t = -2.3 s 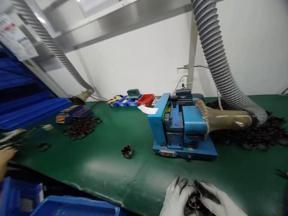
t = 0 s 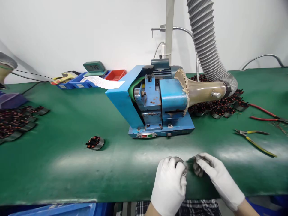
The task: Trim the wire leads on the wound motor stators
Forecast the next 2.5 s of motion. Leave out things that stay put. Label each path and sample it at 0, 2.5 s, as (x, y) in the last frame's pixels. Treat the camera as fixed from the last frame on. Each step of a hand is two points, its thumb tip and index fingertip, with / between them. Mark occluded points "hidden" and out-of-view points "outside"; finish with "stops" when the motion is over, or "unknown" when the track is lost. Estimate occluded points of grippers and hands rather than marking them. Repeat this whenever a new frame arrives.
copper-wound motor stator: (183, 170) (182, 193)
left hand: (177, 176)/(184, 171) (185, 197)/(178, 169)
right hand: (194, 161)/(193, 164) (195, 183)/(193, 190)

